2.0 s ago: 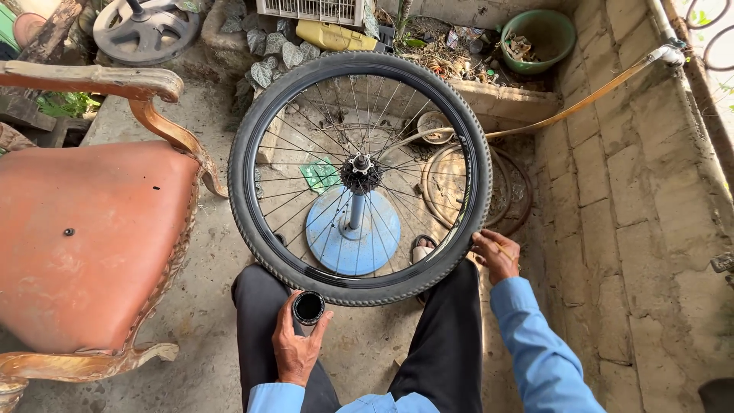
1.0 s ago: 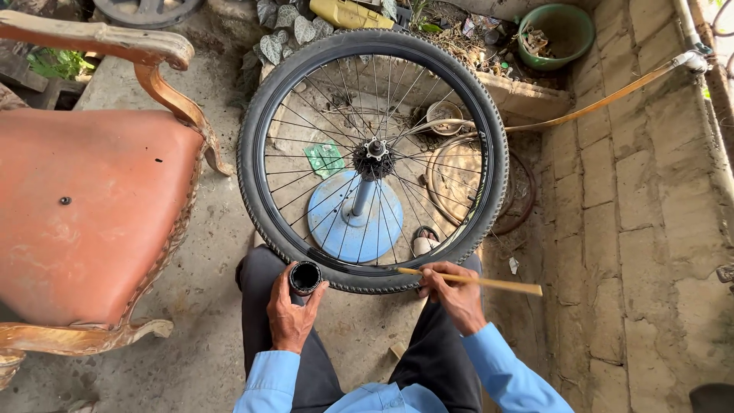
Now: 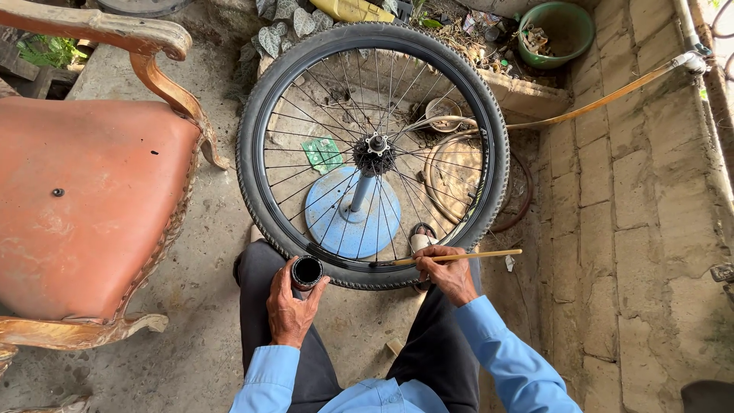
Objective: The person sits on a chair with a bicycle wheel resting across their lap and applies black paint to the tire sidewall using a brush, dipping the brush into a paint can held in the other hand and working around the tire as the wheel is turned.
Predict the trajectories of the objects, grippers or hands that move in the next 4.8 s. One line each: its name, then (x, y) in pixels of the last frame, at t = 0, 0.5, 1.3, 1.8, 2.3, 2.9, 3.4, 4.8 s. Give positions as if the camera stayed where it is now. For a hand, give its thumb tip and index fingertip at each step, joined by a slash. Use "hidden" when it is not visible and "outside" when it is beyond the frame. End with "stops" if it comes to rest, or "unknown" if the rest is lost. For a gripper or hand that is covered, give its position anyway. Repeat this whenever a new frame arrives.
long wooden paintbrush: (447, 257) (452, 256) (406, 267) (424, 269) (396, 278) (359, 279) (371, 274) (423, 265)
left hand: (327, 279)/(296, 258) (328, 280)/(296, 259) (326, 279)/(294, 260) (328, 279)/(296, 260) (323, 284)/(295, 258) (315, 287)/(286, 260) (314, 288)/(286, 261) (322, 283)/(292, 261)
right hand: (421, 259)/(418, 256) (425, 257)/(421, 254) (377, 263)/(372, 257) (397, 267)/(393, 262) (357, 279)/(349, 273) (329, 284)/(322, 277) (337, 278)/(332, 273) (395, 265)/(392, 259)

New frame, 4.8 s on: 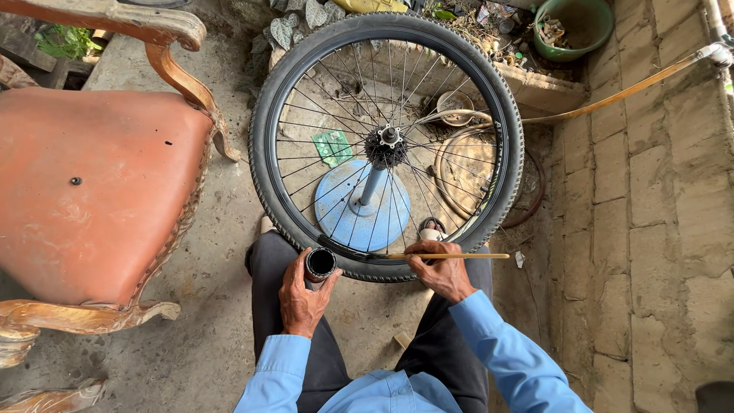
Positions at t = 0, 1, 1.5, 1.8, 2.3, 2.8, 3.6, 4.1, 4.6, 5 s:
long wooden paintbrush: (438, 256) (437, 253) (458, 254) (452, 254) (456, 252) (473, 249) (434, 262) (426, 267) (440, 270) (450, 269)
right hand: (411, 255)/(407, 249) (408, 254)/(405, 251) (427, 253)/(424, 248) (422, 254)/(419, 251) (427, 251)/(424, 248) (444, 250)/(441, 246) (406, 259)/(402, 254) (401, 266)/(396, 260) (417, 270)/(409, 263) (425, 269)/(419, 263)

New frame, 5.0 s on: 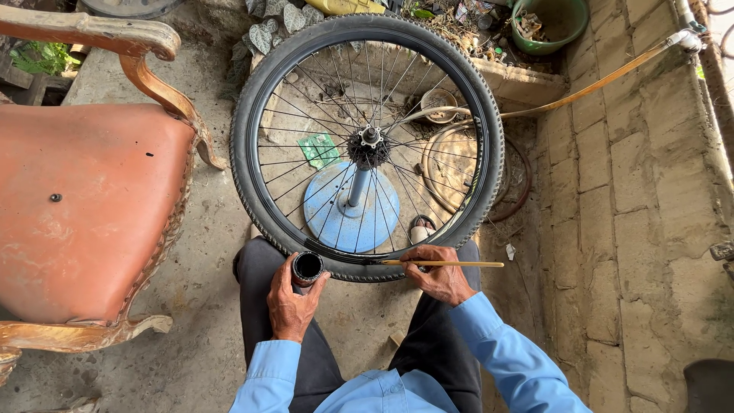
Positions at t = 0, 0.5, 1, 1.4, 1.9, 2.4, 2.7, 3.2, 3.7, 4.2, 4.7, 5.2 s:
long wooden paintbrush: (434, 263) (442, 260) (450, 260) (457, 258) (471, 254) (479, 248) (483, 245) (491, 241) (458, 250) (471, 245) (428, 244) (410, 244)
right hand: (409, 264)/(403, 258) (417, 263)/(410, 258) (424, 263)/(418, 256) (432, 261)/(424, 254) (445, 258)/(438, 251) (454, 254)/(445, 247) (459, 252)/(449, 244) (464, 249)/(454, 240) (431, 253)/(425, 247) (444, 249)/(437, 243) (400, 246)/(397, 243) (382, 245)/(380, 242)

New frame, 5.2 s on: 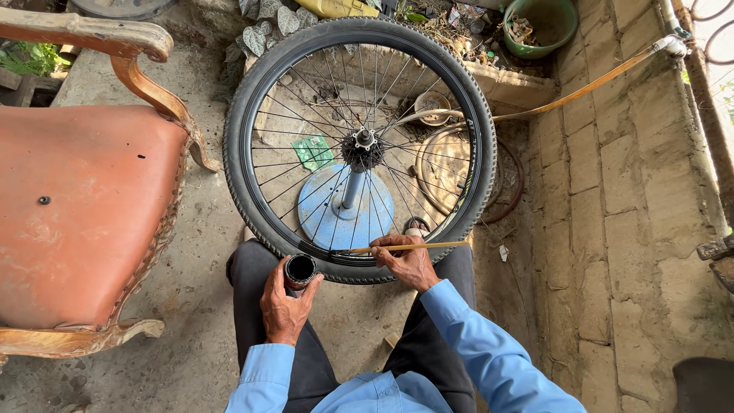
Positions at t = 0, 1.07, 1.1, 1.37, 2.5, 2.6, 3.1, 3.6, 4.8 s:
long wooden paintbrush: (401, 248) (420, 251) (423, 251) (435, 250) (460, 242) (453, 242) (475, 240) (470, 244) (452, 248)
right hand: (374, 249)/(372, 246) (393, 255)/(391, 250) (395, 255)/(393, 250) (409, 254)/(405, 250) (430, 245)/(429, 241) (425, 246)/(423, 243) (444, 243)/(441, 242) (441, 248)/(438, 246) (422, 251)/(420, 246)

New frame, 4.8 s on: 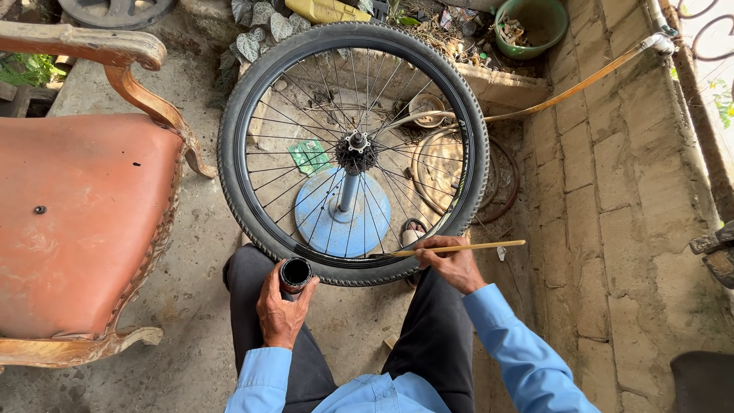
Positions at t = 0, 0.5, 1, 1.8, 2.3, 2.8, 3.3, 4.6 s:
small can of black paint: (295, 276) (285, 277) (287, 278) (285, 276) (286, 276) (288, 275) (288, 273) (266, 278)
long wooden paintbrush: (448, 249) (377, 251) (391, 255) (463, 251) (477, 239) (535, 222) (508, 196) (482, 235)
left hand: (316, 281)/(284, 262) (309, 277)/(278, 263) (309, 277)/(278, 264) (309, 278)/(276, 263) (310, 277)/(277, 262) (310, 275)/(278, 261) (309, 273)/(279, 260) (290, 273)/(259, 267)
right hand: (419, 252)/(416, 247) (349, 250)/(349, 245) (363, 256)/(361, 252) (438, 253)/(431, 246) (444, 245)/(440, 240) (508, 205)/(496, 197) (492, 164)/(498, 163) (458, 209)/(459, 212)

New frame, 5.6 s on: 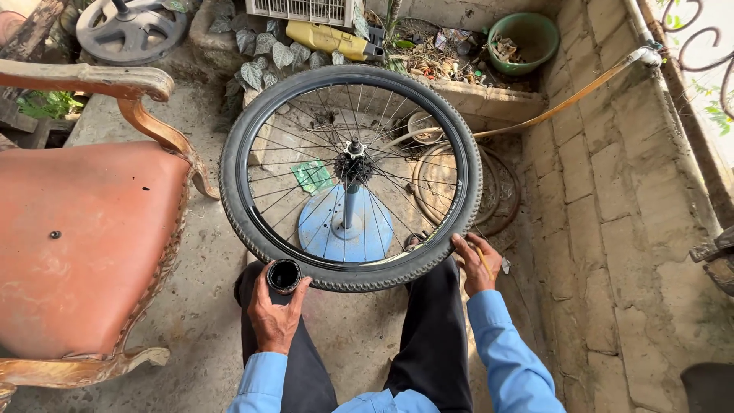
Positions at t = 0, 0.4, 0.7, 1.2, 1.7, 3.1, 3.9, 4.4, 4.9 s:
black bicycle wheel with tire: (351, 176) (352, 170) (353, 171) (373, 167) stops
small can of black paint: (283, 280) (303, 290) (313, 296) (330, 305) (338, 303) (367, 299) (364, 299) (350, 304) (341, 310)
long wooden paintbrush: (483, 260) (476, 265) (469, 270) (503, 281) (505, 308) (451, 305) (467, 301) (463, 317) (476, 317)
left hand: (307, 280)/(275, 264) (326, 291)/(293, 273) (334, 299)/(305, 279) (349, 309)/(321, 283) (357, 309)/(329, 283) (380, 309)/(354, 279) (377, 308)/(350, 280) (367, 314)/(338, 283) (357, 317)/(330, 288)
right hand: (454, 235)/(465, 232) (443, 241)/(457, 235) (442, 248)/(461, 241) (495, 254)/(497, 238) (499, 280)/(450, 291) (411, 301)/(408, 297) (425, 297)/(420, 298) (426, 311)/(421, 311) (432, 306)/(425, 302)

